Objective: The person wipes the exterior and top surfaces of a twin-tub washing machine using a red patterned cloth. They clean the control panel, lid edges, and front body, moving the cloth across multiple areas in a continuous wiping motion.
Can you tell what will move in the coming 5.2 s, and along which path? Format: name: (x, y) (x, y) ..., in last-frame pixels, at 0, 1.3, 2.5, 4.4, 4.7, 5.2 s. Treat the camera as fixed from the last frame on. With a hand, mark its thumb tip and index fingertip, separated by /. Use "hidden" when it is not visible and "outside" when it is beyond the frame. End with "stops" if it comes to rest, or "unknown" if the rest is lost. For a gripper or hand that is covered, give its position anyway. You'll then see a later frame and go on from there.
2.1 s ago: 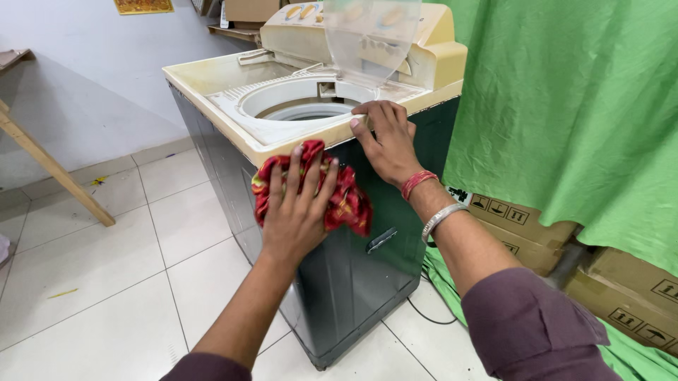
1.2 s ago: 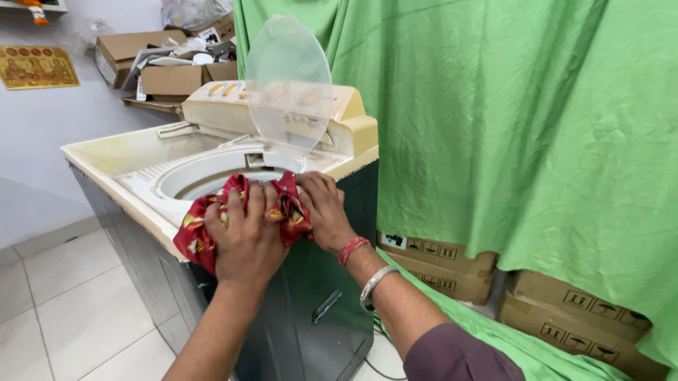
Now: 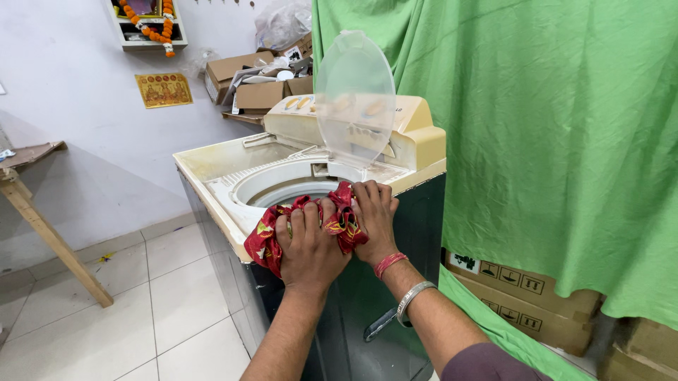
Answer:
red patterned cloth: (307, 224) (329, 248) (339, 216) (361, 214) (359, 210) (359, 208)
left hand: (342, 222)/(323, 200) (338, 281)/(353, 237) (322, 215)/(314, 198) (328, 196)/(310, 197) (327, 193)/(309, 202) (327, 192)/(309, 208)
right hand: (350, 201)/(349, 185) (352, 231)/(360, 202) (354, 174)/(353, 173) (353, 187)/(368, 185) (344, 184)/(362, 188) (344, 183)/(361, 188)

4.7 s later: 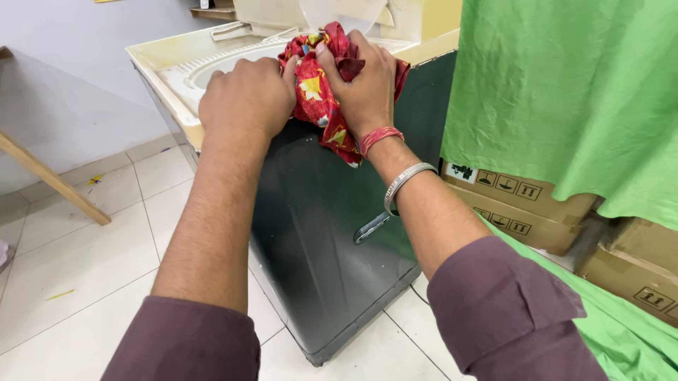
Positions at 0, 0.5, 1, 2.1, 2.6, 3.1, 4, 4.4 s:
red patterned cloth: (337, 90) (336, 86) (341, 141) (410, 94) (289, 202) (342, 112) (406, 116) (324, 183)
left hand: (292, 62)/(271, 80) (293, 60)/(272, 88) (303, 50)/(286, 82) (303, 69)/(276, 95) (303, 54)/(287, 71) (312, 102)/(283, 90) (316, 106)/(282, 98) (336, 136)/(295, 90)
right hand: (316, 48)/(341, 58) (315, 47)/(340, 58) (323, 153)/(355, 120) (417, 70)/(446, 62) (289, 220)/(284, 170) (328, 112)/(359, 69) (416, 104)/(434, 69) (345, 148)/(353, 124)

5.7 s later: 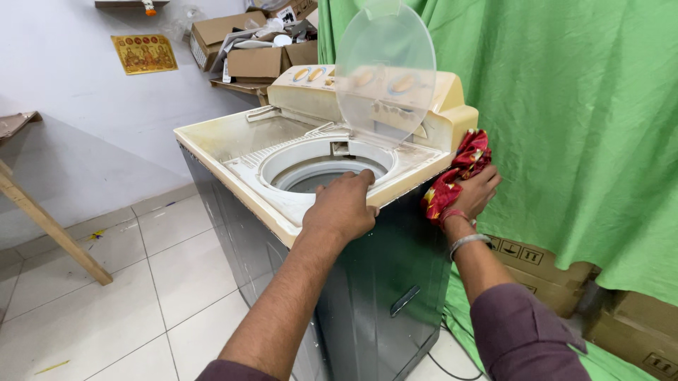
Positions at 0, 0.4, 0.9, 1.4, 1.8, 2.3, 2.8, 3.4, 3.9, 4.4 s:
red patterned cloth: (458, 175) (405, 228) (378, 225) (446, 168) (422, 198) (392, 234) (421, 185) (370, 250) (391, 233) (423, 220)
left hand: (373, 215)/(371, 182) (398, 227)/(385, 173) (352, 234)/(340, 197) (327, 206)/(326, 214) (327, 205)/(325, 210) (328, 209)/(321, 210) (330, 204)/(324, 206) (332, 211)/(329, 191) (370, 270)/(387, 230) (395, 240)/(409, 203)
right hand: (455, 172)/(485, 168) (407, 193)/(427, 187) (364, 214)/(400, 187) (441, 151)/(457, 135) (410, 194)/(436, 172) (377, 232)/(404, 199) (414, 170)/(435, 155) (368, 258)/(397, 211) (388, 220)/(411, 207) (422, 212)/(440, 186)

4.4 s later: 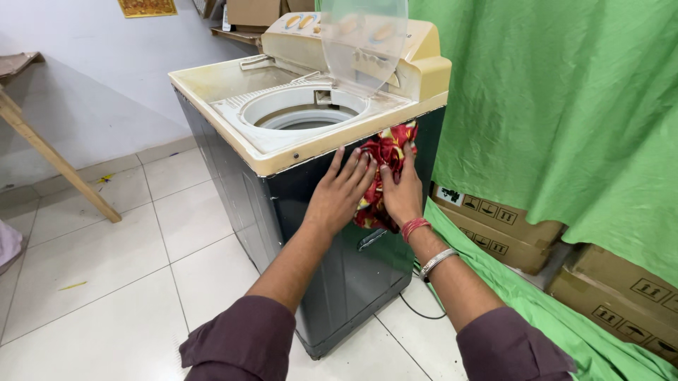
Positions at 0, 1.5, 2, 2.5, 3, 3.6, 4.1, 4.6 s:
red patterned cloth: (385, 175) (362, 167) (361, 161) (326, 216) (408, 142) (421, 135) (376, 174) (295, 176)
left hand: (356, 192)/(371, 157) (325, 180)/(330, 162) (329, 179)/(331, 152) (335, 177)/(327, 152) (334, 172)/(325, 143) (330, 169)/(320, 139) (329, 166)/(320, 136) (248, 164)/(260, 163)
right hand: (385, 168)/(407, 144) (371, 171)/(400, 146) (366, 157)/(383, 137) (314, 221)/(330, 195) (411, 132)/(440, 119) (446, 129)/(447, 124) (383, 172)/(404, 153) (297, 156)/(312, 130)

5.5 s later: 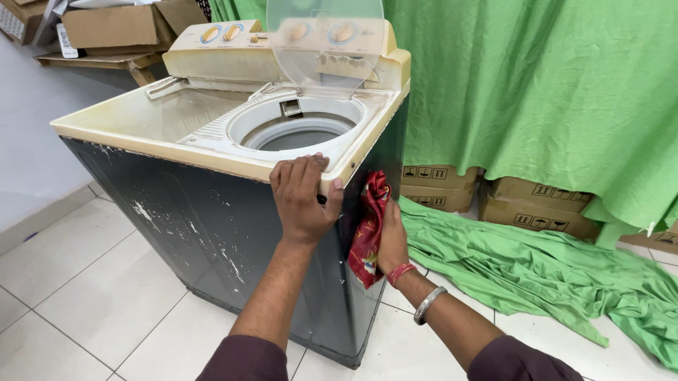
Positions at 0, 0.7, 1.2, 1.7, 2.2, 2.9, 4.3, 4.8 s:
red patterned cloth: (371, 228) (376, 160) (390, 172) (370, 194) (373, 211) (327, 187) (341, 156) (333, 169)
left hand: (336, 178)/(325, 160) (358, 189)/(362, 165) (356, 192)/(356, 172) (366, 197)/(365, 165) (355, 195)/(353, 167) (261, 159)/(250, 141) (262, 171)/(255, 152) (266, 178)/(258, 157)
right hand: (380, 212)/(384, 189) (374, 142)/(389, 120) (391, 154)/(405, 143) (358, 188)/(368, 151) (371, 193)/(390, 165) (295, 167)/(281, 141) (322, 121)/(334, 113) (306, 144)/(331, 124)

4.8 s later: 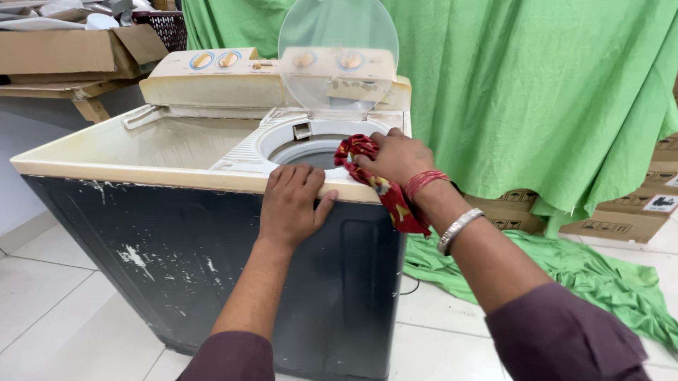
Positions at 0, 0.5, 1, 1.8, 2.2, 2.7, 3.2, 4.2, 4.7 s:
red patterned cloth: (381, 182) (349, 196) (363, 190) (361, 244) (298, 196) (320, 195) (232, 186) (342, 197) (370, 258)
left hand: (335, 191)/(321, 172) (295, 197)/(290, 179) (280, 197)/(267, 165) (246, 183)/(267, 178) (242, 152)/(255, 178) (229, 169)/(239, 172) (154, 149)/(182, 143) (338, 249)/(333, 199) (353, 291)/(369, 259)
right hand: (359, 160)/(374, 141) (295, 198)/(300, 160) (352, 215)/(367, 176) (359, 276)/(344, 246) (268, 229)/(253, 189) (324, 222)/(320, 171) (219, 211)/(207, 171) (344, 235)/(333, 187) (365, 293)/(364, 257)

